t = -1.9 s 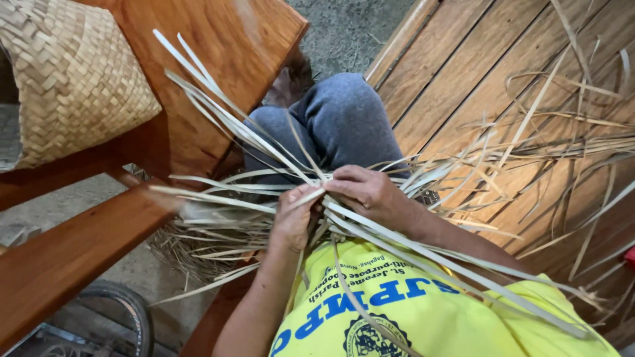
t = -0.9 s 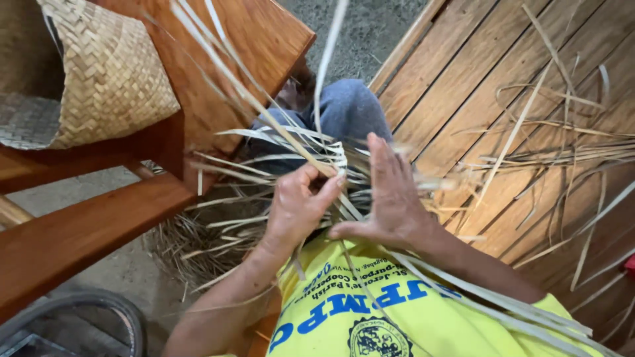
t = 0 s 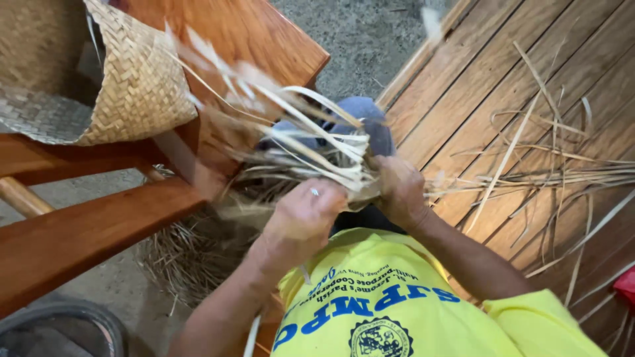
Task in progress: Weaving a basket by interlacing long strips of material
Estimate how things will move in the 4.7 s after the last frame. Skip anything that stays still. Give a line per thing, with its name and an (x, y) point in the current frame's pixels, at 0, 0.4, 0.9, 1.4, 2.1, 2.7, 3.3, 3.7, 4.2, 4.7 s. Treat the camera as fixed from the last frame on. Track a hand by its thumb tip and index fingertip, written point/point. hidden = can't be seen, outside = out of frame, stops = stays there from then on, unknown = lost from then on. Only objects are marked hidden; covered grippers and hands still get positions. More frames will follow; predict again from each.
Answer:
partly woven basket of long pale leaf strips: (355, 171) (335, 171) (333, 173) (325, 170) (330, 166) (330, 167) (338, 165) stops
left hand: (340, 197)/(344, 195) (319, 192)/(317, 185) (325, 192)/(326, 190) (330, 189)/(328, 185) (335, 186)/(331, 182) (329, 186)/(333, 177) (340, 182)/(343, 176) (338, 177)/(342, 174) (341, 187)/(341, 186) (341, 189)/(343, 190)
right hand: (364, 187)/(369, 168) (368, 198)/(363, 168) (358, 197)/(352, 172) (329, 181)/(317, 179) (336, 181)/(324, 173) (333, 177)/(333, 179) (347, 204)/(343, 192) (346, 198)/(335, 186) (334, 171)/(347, 168) (342, 176)/(337, 176)

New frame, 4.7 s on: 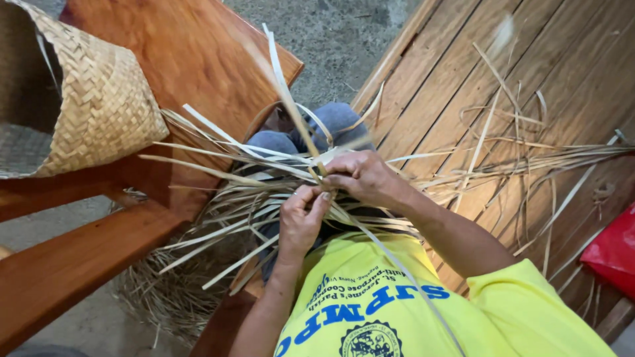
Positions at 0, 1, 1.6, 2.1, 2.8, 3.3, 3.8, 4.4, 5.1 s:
partly woven basket of long pale leaf strips: (323, 177) (328, 183) (328, 179) (324, 181) (324, 184) (329, 189) (320, 191) stops
left hand: (326, 197)/(328, 198) (326, 198)/(326, 201) (326, 202)/(323, 198) (320, 197)/(317, 197) (327, 210)/(325, 206) (329, 215)/(328, 211) (325, 215)/(324, 214) (316, 220)/(312, 213) (331, 216)/(328, 209)
right hand: (327, 184)/(322, 185) (361, 217)/(357, 215) (332, 194)/(325, 186) (332, 194)/(324, 193) (330, 200)/(334, 201) (335, 214)/(333, 209) (321, 212)/(323, 205) (329, 201)/(332, 197) (329, 208)/(334, 207)

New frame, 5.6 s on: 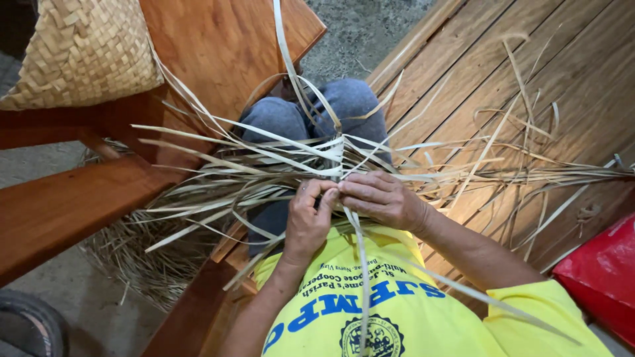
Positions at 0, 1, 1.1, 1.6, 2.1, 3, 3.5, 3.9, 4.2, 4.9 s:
left hand: (336, 190)/(339, 187) (337, 195)/(336, 194) (337, 198)/(335, 198) (335, 195)/(336, 199) (340, 198)/(336, 203) (249, 221)/(246, 191) (334, 209)/(328, 204) (330, 203)/(329, 198) (334, 205)/(332, 205) (327, 201)/(328, 193)
right hand: (355, 209)/(344, 204) (358, 198)/(368, 197) (354, 204)/(362, 206) (348, 217)/(342, 210) (343, 194)/(341, 192) (340, 201)/(337, 200) (340, 202)/(343, 199) (339, 193)/(338, 194) (335, 197)/(331, 194) (337, 190)/(341, 194)

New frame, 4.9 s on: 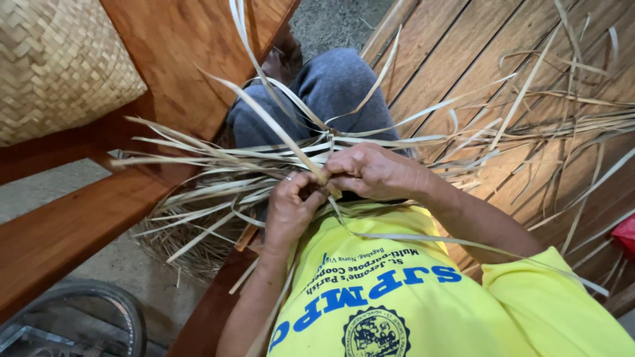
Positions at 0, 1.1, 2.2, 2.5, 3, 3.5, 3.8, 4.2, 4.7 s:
left hand: (324, 191)/(325, 183) (325, 192)/(329, 189) (320, 188)/(323, 191) (325, 187)/(328, 188) (329, 186)/(327, 183) (324, 182)/(312, 186) (329, 182)/(320, 168) (320, 190)/(307, 192) (320, 185)/(311, 187)
right hand: (327, 183)/(332, 187) (350, 209)/(338, 202) (329, 186)/(347, 180) (338, 185)/(350, 187) (335, 198)/(346, 197) (327, 181)/(325, 182) (292, 261)/(280, 260) (326, 181)/(332, 177) (325, 184)/(333, 178)

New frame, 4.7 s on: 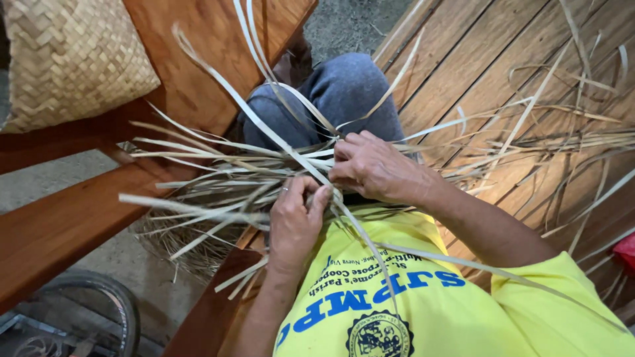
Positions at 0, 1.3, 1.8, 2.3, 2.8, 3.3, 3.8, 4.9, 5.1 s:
left hand: (327, 188)/(318, 189) (327, 198)/(330, 200) (330, 200)/(329, 209) (327, 193)/(331, 187) (323, 192)/(330, 186) (326, 193)/(327, 192) (328, 194)/(331, 196) (324, 184)/(307, 174) (322, 186)/(309, 179)
right hand: (332, 187)/(340, 181) (322, 192)/(325, 190) (322, 191)/(330, 186) (348, 207)/(337, 201) (331, 199)/(325, 194) (319, 187)/(327, 178) (340, 206)/(352, 210) (303, 220)/(308, 213) (300, 259)/(279, 252)

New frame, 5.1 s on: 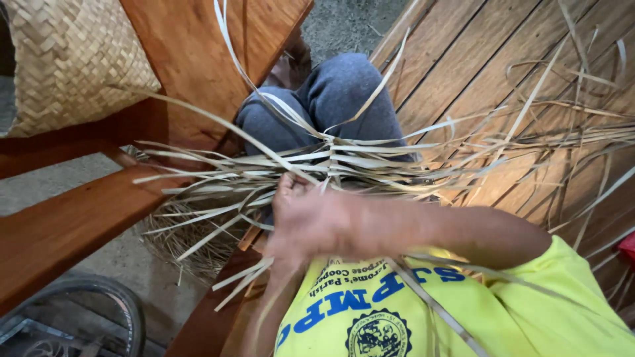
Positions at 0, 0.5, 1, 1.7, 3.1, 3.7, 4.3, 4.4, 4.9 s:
left hand: (321, 185)/(308, 178) (329, 213)/(333, 205) (324, 193)/(326, 198) (321, 194)/(323, 195) (320, 190)/(327, 185) (326, 190)/(327, 193) (323, 180)/(322, 183) (323, 179)/(326, 184) (320, 205)/(317, 206)
right hand: (296, 254)/(276, 248) (327, 178)/(334, 178) (337, 181)/(322, 175) (322, 199)/(321, 188) (332, 192)/(322, 192) (316, 174)/(325, 170) (328, 176)/(325, 175) (327, 179)/(324, 179) (321, 172)/(319, 167)

